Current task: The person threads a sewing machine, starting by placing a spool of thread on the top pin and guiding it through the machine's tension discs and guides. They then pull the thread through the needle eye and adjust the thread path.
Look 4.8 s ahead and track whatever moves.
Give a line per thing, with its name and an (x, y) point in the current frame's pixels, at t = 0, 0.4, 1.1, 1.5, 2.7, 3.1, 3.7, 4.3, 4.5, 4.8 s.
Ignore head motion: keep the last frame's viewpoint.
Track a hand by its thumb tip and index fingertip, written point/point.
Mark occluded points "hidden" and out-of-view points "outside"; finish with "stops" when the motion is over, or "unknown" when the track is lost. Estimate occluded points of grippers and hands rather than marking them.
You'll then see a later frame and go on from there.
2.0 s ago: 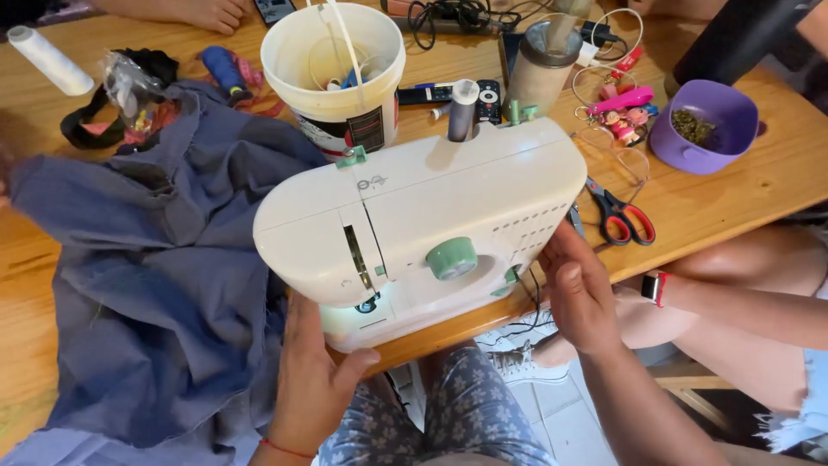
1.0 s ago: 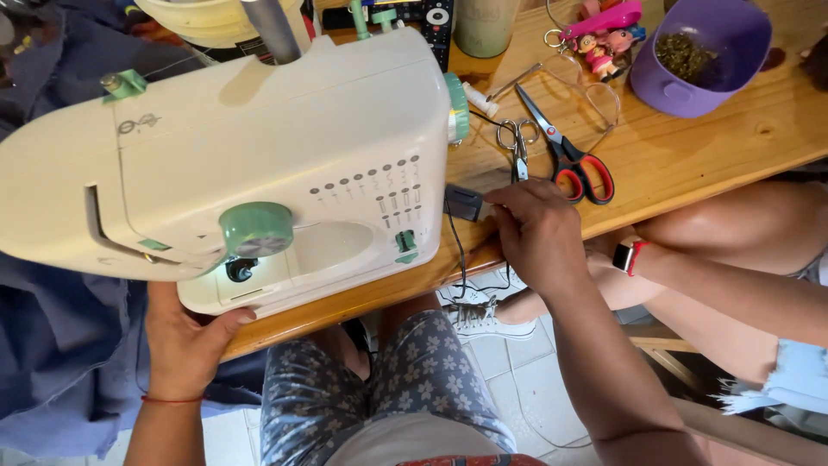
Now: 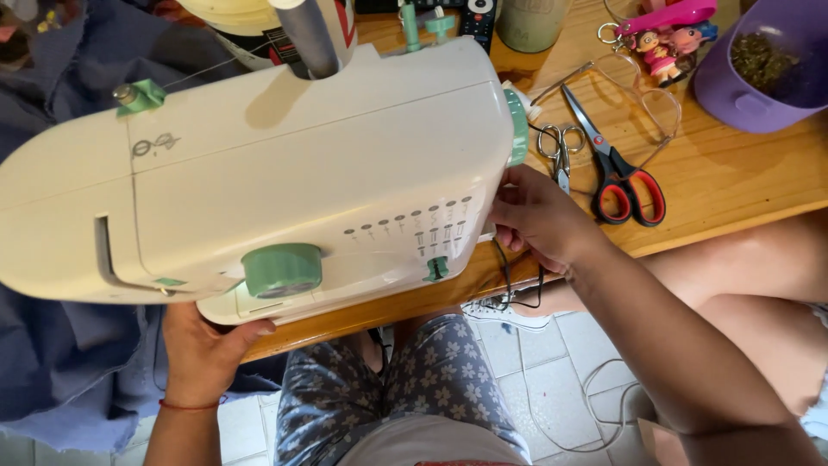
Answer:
white and green sewing machine: (265, 201) (269, 211) (256, 215) (262, 223) hidden hidden (390, 259) (279, 214) stops
small metal bobbin: (348, 48) (348, 48) (348, 48) (348, 48) (348, 48) (348, 48) (384, 2) hidden hidden hidden
left hand: (272, 320)/(233, 273) (268, 329)/(226, 277) stops
right hand: (481, 202)/(485, 194) (496, 205)/(494, 195) (493, 237)/(474, 240) (524, 171)/(508, 163) (481, 100)/(478, 86) (401, 75)/(387, 60) (421, 28)/(412, 15) (575, 175)/(561, 154) (568, 177)/(553, 159) (540, 156)/(550, 153)

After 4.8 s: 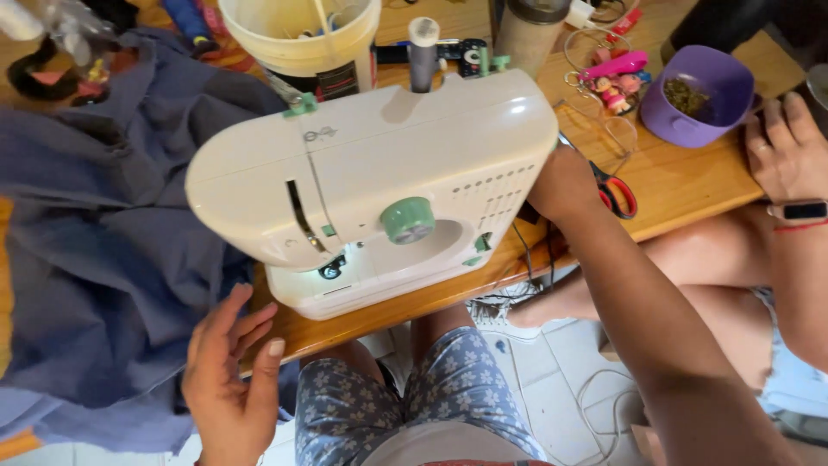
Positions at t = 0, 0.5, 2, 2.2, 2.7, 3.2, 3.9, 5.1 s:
left hand: (271, 339)/(238, 292) (273, 289)/(275, 274) (321, 250)/(310, 251) (326, 246)/(317, 246) (308, 274)/(309, 276) (246, 300)/(247, 302) (245, 292)/(246, 292) outside/(485, 453)
right hand: (537, 170)/(544, 167) (558, 159)/(573, 166) (533, 228)/(530, 212) (525, 231)/(521, 220) (547, 233)/(542, 222) (554, 221)/(555, 211) (465, 64)/outside (484, 439)/(450, 372)

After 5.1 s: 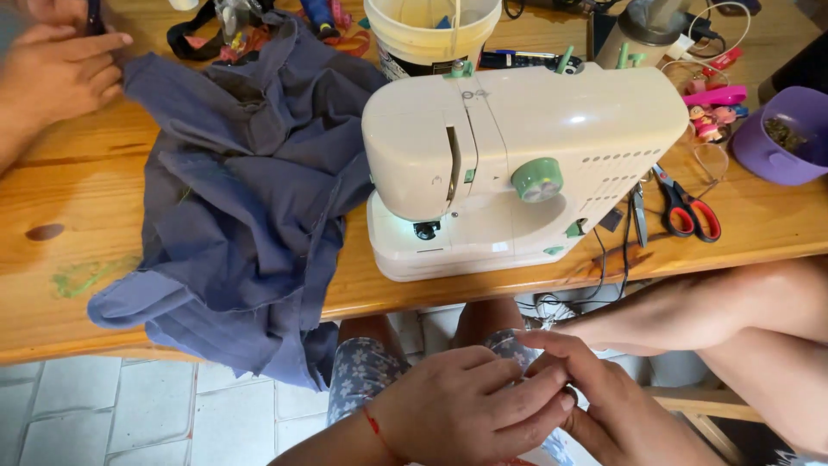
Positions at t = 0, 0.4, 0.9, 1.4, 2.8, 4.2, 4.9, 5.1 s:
large gray thread spool: hidden (528, 434) (441, 311) (454, 355) (490, 410) (604, 139) hidden hidden
left hand: (547, 416)/(562, 405) (514, 453)/(520, 428) (427, 333)/(422, 317) (434, 381)/(435, 367) (472, 407)/(472, 392) (357, 303)/(351, 294) (359, 298)/(361, 295) (363, 294)/(363, 290)
right hand: (548, 407)/(520, 342) (571, 450)/(521, 389) (469, 405)/(457, 407) (466, 402)/(452, 413) (488, 379)/(480, 387) (620, 144)/(640, 116) (561, 127)/(574, 108) (626, 136)/(617, 127)

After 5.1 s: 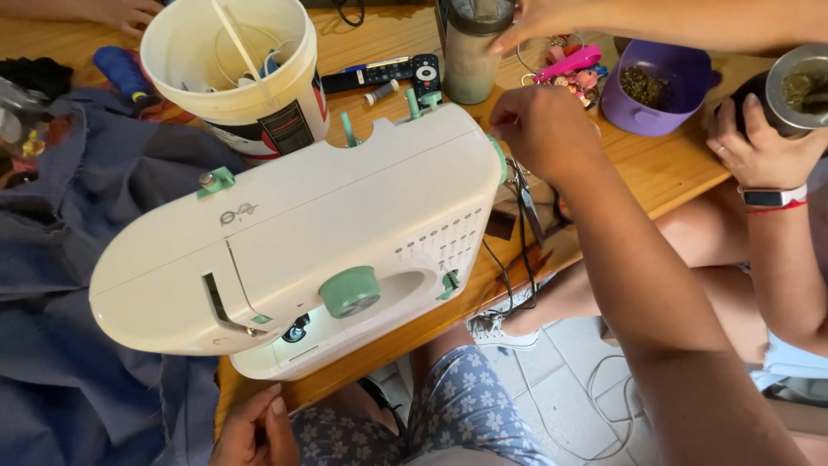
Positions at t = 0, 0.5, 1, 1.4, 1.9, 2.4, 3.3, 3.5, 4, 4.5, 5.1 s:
white and green sewing machine: (310, 246) (310, 246) (310, 246) (310, 246) (310, 246) (310, 246) (310, 246) (310, 246) (310, 246) (310, 246) (350, 270)
small metal bobbin: hidden hidden (533, 261) (495, 327) (478, 110) (413, 80) (416, 108) stops
left hand: (274, 395)/(276, 385) (276, 398)/(280, 387) (303, 408)/(303, 402) (325, 423)/(343, 402) (264, 423)/(288, 408) (267, 405)/(290, 394) (285, 424)/(303, 403) (329, 268)/(356, 232) (442, 79)/(440, 79) (435, 78)/(440, 85) (372, 110)/(387, 127)
right hand: (502, 130)/(491, 123) (494, 182)/(494, 180) (533, 262)/(531, 252) (496, 326)/(492, 305) (482, 112)/(485, 80) (431, 74)/(407, 68) (454, 79)/(404, 70) (444, 86)/(418, 68) (435, 82)/(439, 98) (436, 79)/(441, 96) (467, 76)/(439, 87)

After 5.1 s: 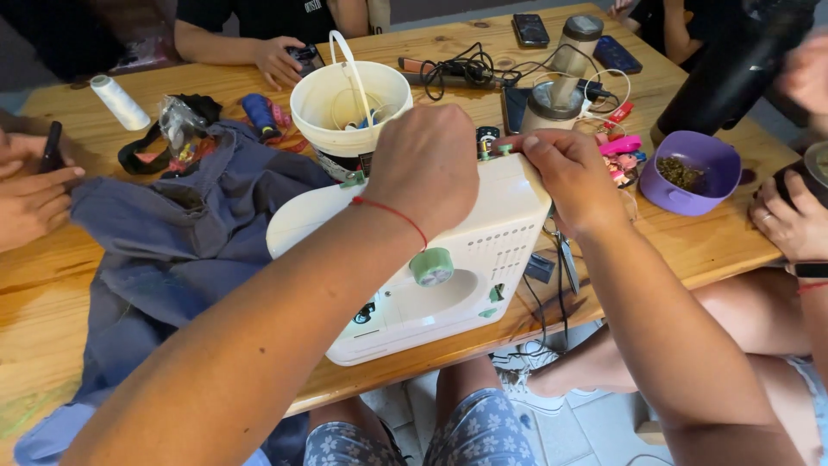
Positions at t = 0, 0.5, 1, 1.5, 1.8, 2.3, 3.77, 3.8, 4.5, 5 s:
white and green sewing machine: (420, 255) (419, 254) (416, 254) (417, 254) (415, 254) (413, 255) (419, 252) (419, 253) (424, 257) (428, 278)
left hand: (450, 151)/(458, 166) (458, 160)/(463, 181) (459, 149)/(490, 155) (466, 150)/(475, 143) (470, 150)/(477, 137) (469, 149)/(478, 140) (458, 139)/(459, 158) (456, 138)/(458, 158) (472, 177)/(463, 179) (476, 188)/(473, 206)
right hand: (522, 139)/(500, 145) (525, 161)/(497, 148) (522, 158)/(500, 144) (525, 156)/(503, 147) (520, 155)/(496, 152) (520, 157)/(499, 151) (529, 165)/(505, 157) stops

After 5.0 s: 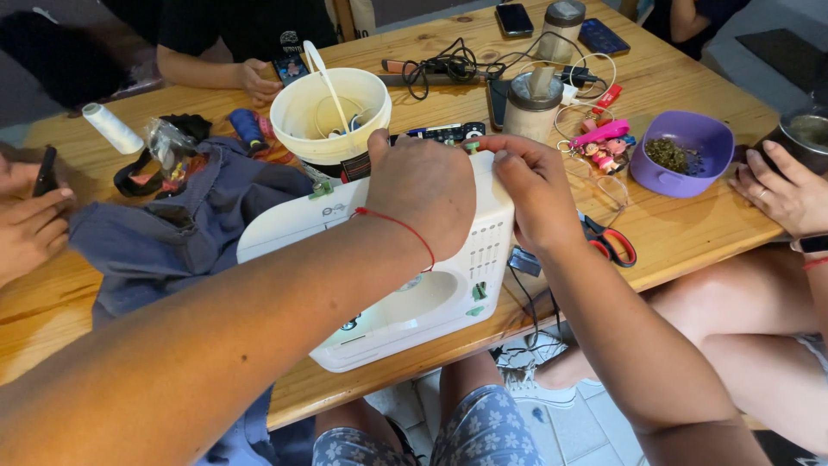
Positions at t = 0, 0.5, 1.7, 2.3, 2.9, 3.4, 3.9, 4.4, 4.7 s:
white and green sewing machine: (401, 278) (404, 286) (390, 254) (385, 243) (401, 198) (390, 193) (399, 209) (406, 228) (412, 234)
left hand: (448, 185)/(447, 203) (450, 180)/(446, 183) (457, 196)/(440, 210) (438, 197)/(438, 215) (337, 233)/(360, 229) (297, 211)/(323, 213) (308, 222)/(326, 210) (291, 196)/(305, 185) (298, 196)/(305, 185)
right hand: (497, 160)/(472, 146) (497, 158)/(475, 147) (458, 163)/(446, 164) (455, 121)/(429, 127) (511, 106)/(506, 136) (487, 123)/(480, 154) (520, 156)/(502, 179) (515, 186)/(501, 195) (512, 183)/(490, 197)

